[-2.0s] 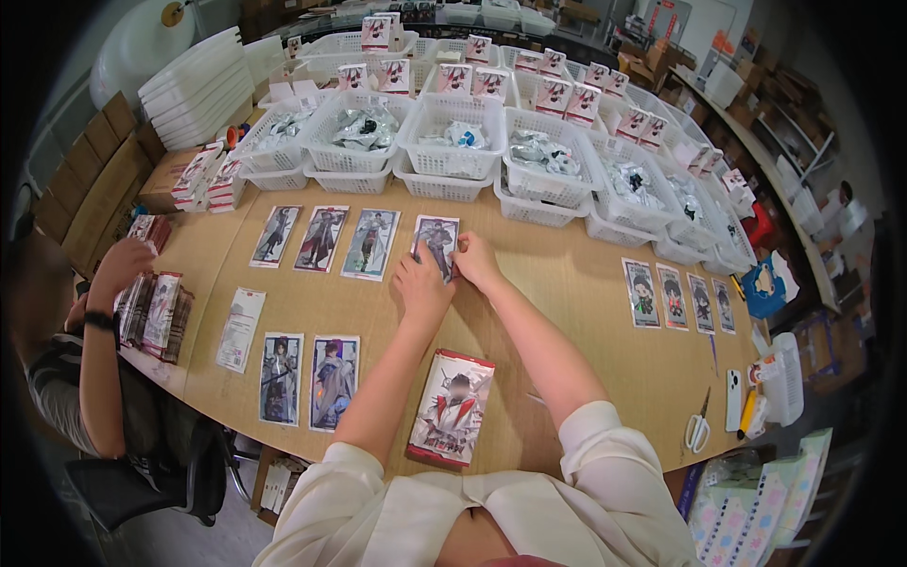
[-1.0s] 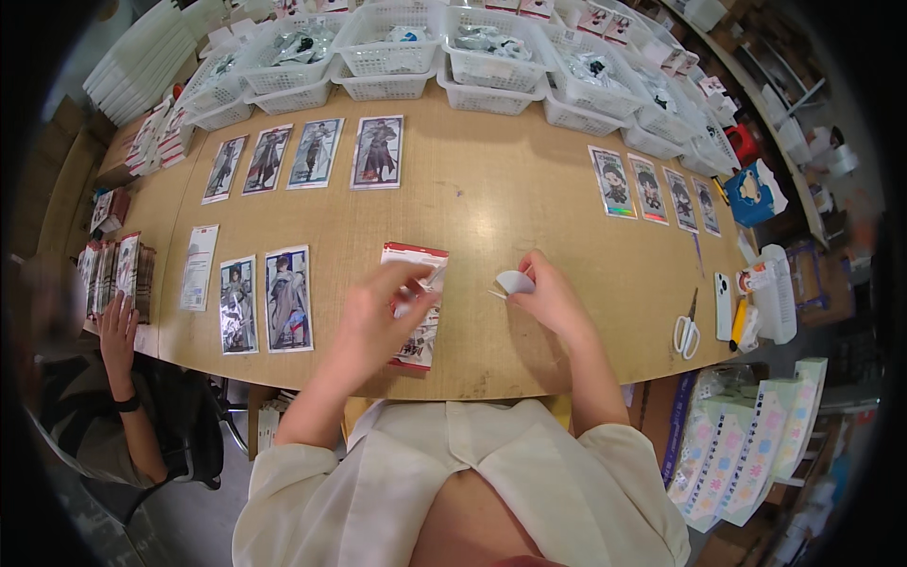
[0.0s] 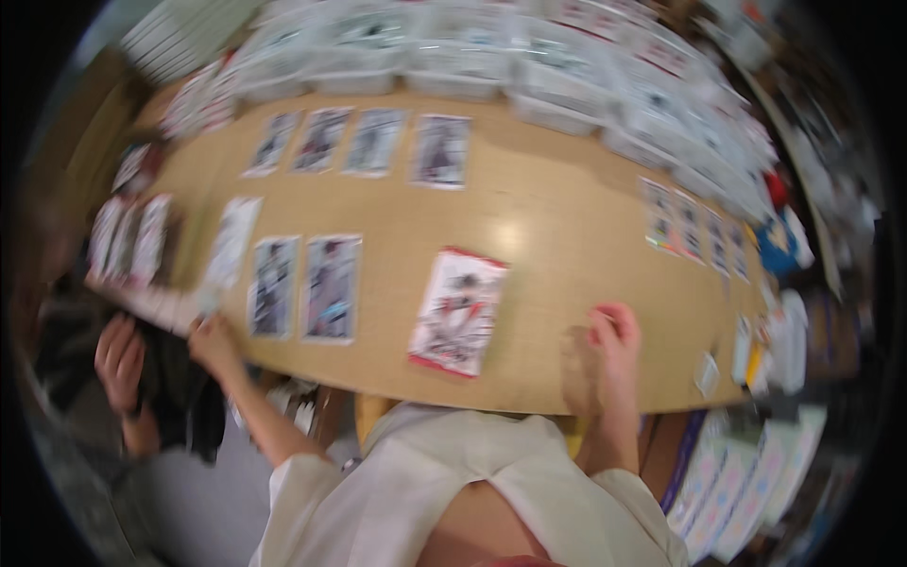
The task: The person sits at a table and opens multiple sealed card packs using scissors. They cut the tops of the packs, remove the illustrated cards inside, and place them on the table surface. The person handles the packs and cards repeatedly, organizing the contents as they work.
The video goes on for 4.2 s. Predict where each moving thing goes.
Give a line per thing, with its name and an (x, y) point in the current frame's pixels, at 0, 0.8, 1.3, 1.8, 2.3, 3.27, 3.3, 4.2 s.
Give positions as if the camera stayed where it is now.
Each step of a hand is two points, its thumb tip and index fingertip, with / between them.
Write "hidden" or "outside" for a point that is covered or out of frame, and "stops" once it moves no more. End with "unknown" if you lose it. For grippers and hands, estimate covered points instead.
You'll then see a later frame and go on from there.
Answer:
white-handled scissors: (709, 369) (689, 346) (623, 302) (550, 294) (579, 293) (579, 320) (580, 320) (551, 248)
red and white card pack: (459, 312) (459, 312) (459, 312) (459, 312) (459, 312) (433, 307) (436, 295) (465, 224)
left hand: (213, 314)/(201, 312) (581, 387)/(597, 369) (581, 329)/(590, 309) (529, 340)/(536, 305) (462, 321)/(453, 300) (458, 317)/(449, 282) (451, 317)/(444, 282) (451, 267)/(428, 235)
right hand: (597, 314)/(596, 311) (679, 356)/(679, 351) (582, 343)/(609, 324) (525, 326)/(546, 293) (553, 322)/(588, 284) (562, 341)/(580, 308) (565, 340)/(581, 307) (552, 237)/(541, 246)

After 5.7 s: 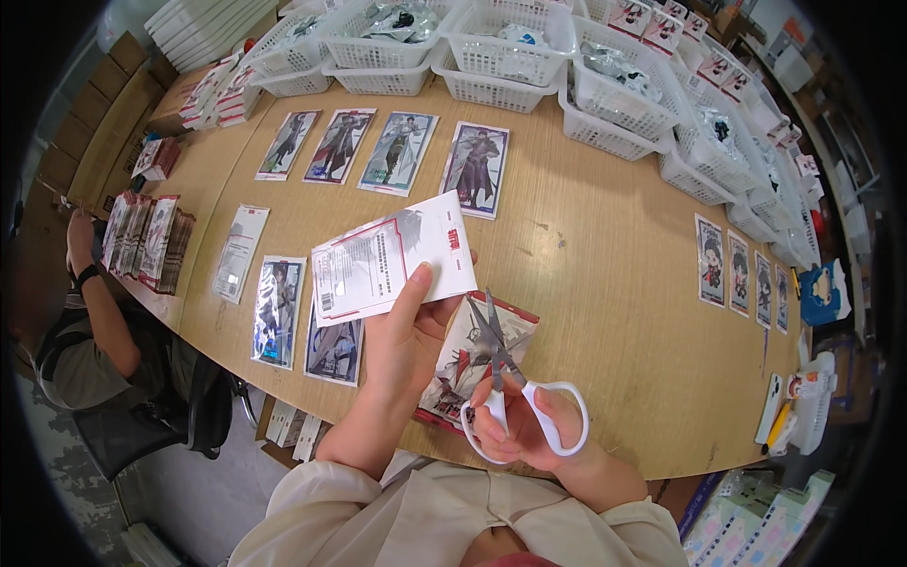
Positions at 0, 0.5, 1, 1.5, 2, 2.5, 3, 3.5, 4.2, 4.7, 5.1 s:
white-handled scissors: (516, 386) (522, 387) (524, 387) (521, 386) (524, 382) (527, 379) (578, 373) (601, 340) (568, 378) (653, 403) (598, 450)
red and white card pack: (394, 261) (386, 262) (381, 270) (373, 281) (376, 287) (382, 291) (407, 275) (530, 281) (505, 357) (452, 371) (479, 413)
left hand: (424, 269)/(420, 236) (423, 276)/(419, 237) (424, 289)/(414, 242) (426, 297)/(408, 250) (435, 298)/(418, 253) (444, 307)/(432, 263) (454, 297)/(444, 257) (498, 337)/(479, 245) (538, 422)/(477, 248) (406, 290)/(504, 261) (465, 420)/(514, 290)
right hand: (544, 384)/(472, 403) (545, 393)/(487, 394) (515, 410)/(492, 382) (504, 411)/(498, 372) (501, 406)/(501, 366) (503, 404)/(504, 368) (544, 400)/(546, 352) (560, 341)/(583, 329) (543, 396)/(521, 347) (641, 428)/(617, 349) (606, 484)/(547, 434)

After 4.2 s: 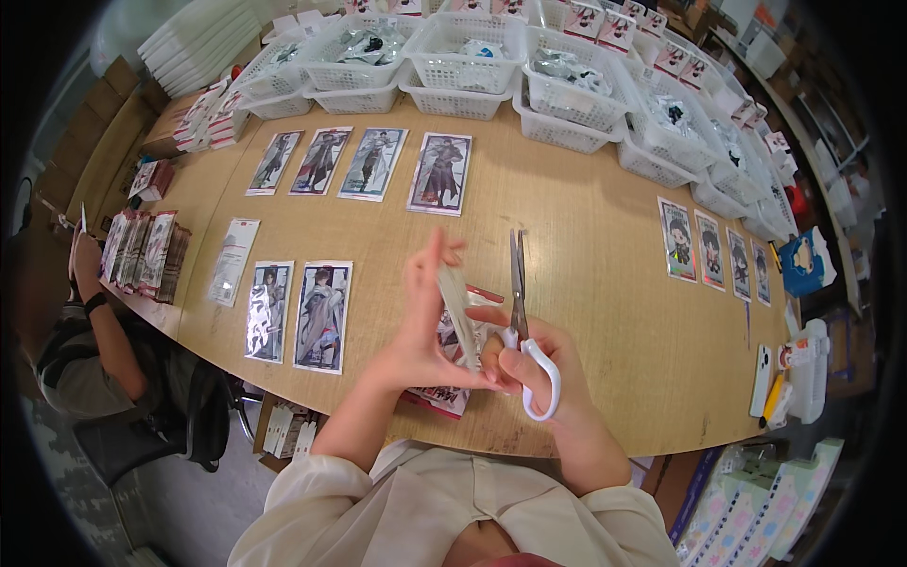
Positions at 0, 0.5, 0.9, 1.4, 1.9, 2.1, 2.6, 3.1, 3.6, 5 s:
white-handled scissors: (524, 337) (614, 359) (561, 404) (513, 440) (514, 434) (512, 442) (498, 463) (487, 473) (485, 476) (601, 391)
red and white card pack: (459, 315) (413, 323) (437, 354) (454, 311) (449, 312) (426, 312) (409, 353) (413, 368) (414, 375) (425, 332)
left hand: (504, 385)/(433, 229) (369, 257)/(458, 239) (419, 360)/(469, 264) (473, 361)/(448, 244) (479, 366)/(439, 238) (454, 365)/(405, 236) (451, 354)/(408, 289) (450, 362)/(413, 309) (452, 367)/(411, 326) (411, 322)/(462, 233)
right hand: (500, 352)/(480, 314) (602, 380)/(574, 313) (571, 435)/(512, 395) (501, 487)/(467, 446) (494, 480)/(474, 442) (490, 483)/(475, 444) (487, 502)/(474, 473) (475, 513)/(464, 483) (473, 515)/(464, 490) (580, 414)/(566, 385)

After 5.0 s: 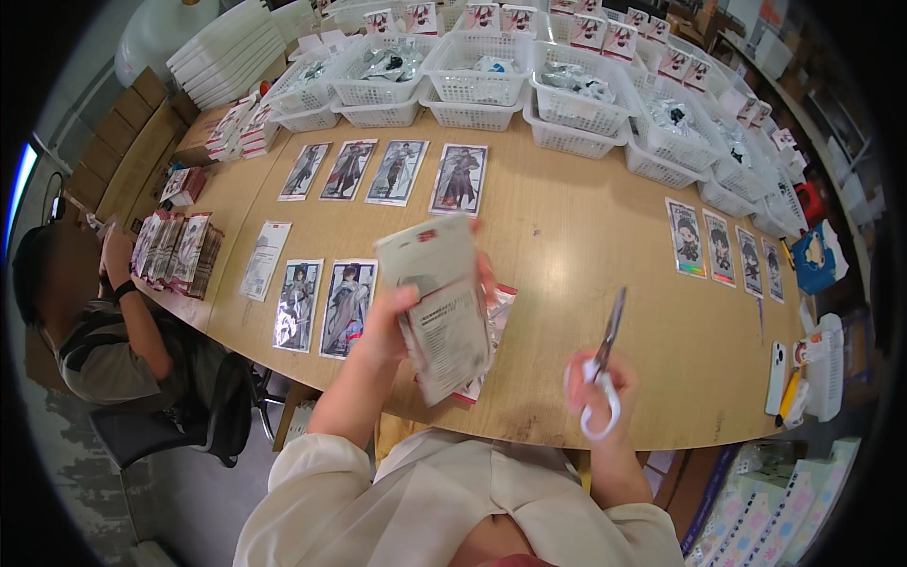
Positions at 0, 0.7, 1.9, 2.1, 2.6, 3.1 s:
white-handled scissors: (602, 369) (597, 322) (529, 397) (618, 348) (755, 395) (750, 376)
red and white card pack: (437, 308) (484, 271) (412, 271) (399, 278) (526, 303) (555, 341)
left hand: (423, 291)/(470, 225) (502, 340)/(501, 295) (429, 277)/(418, 256) (414, 282)/(416, 262) (528, 315)/(536, 299) (572, 354)/(571, 327)
right hand: (582, 389)/(570, 364) (561, 315)/(585, 314) (525, 401)/(485, 381) (599, 366)/(631, 332) (749, 398)/(757, 400) (743, 387)/(746, 389)

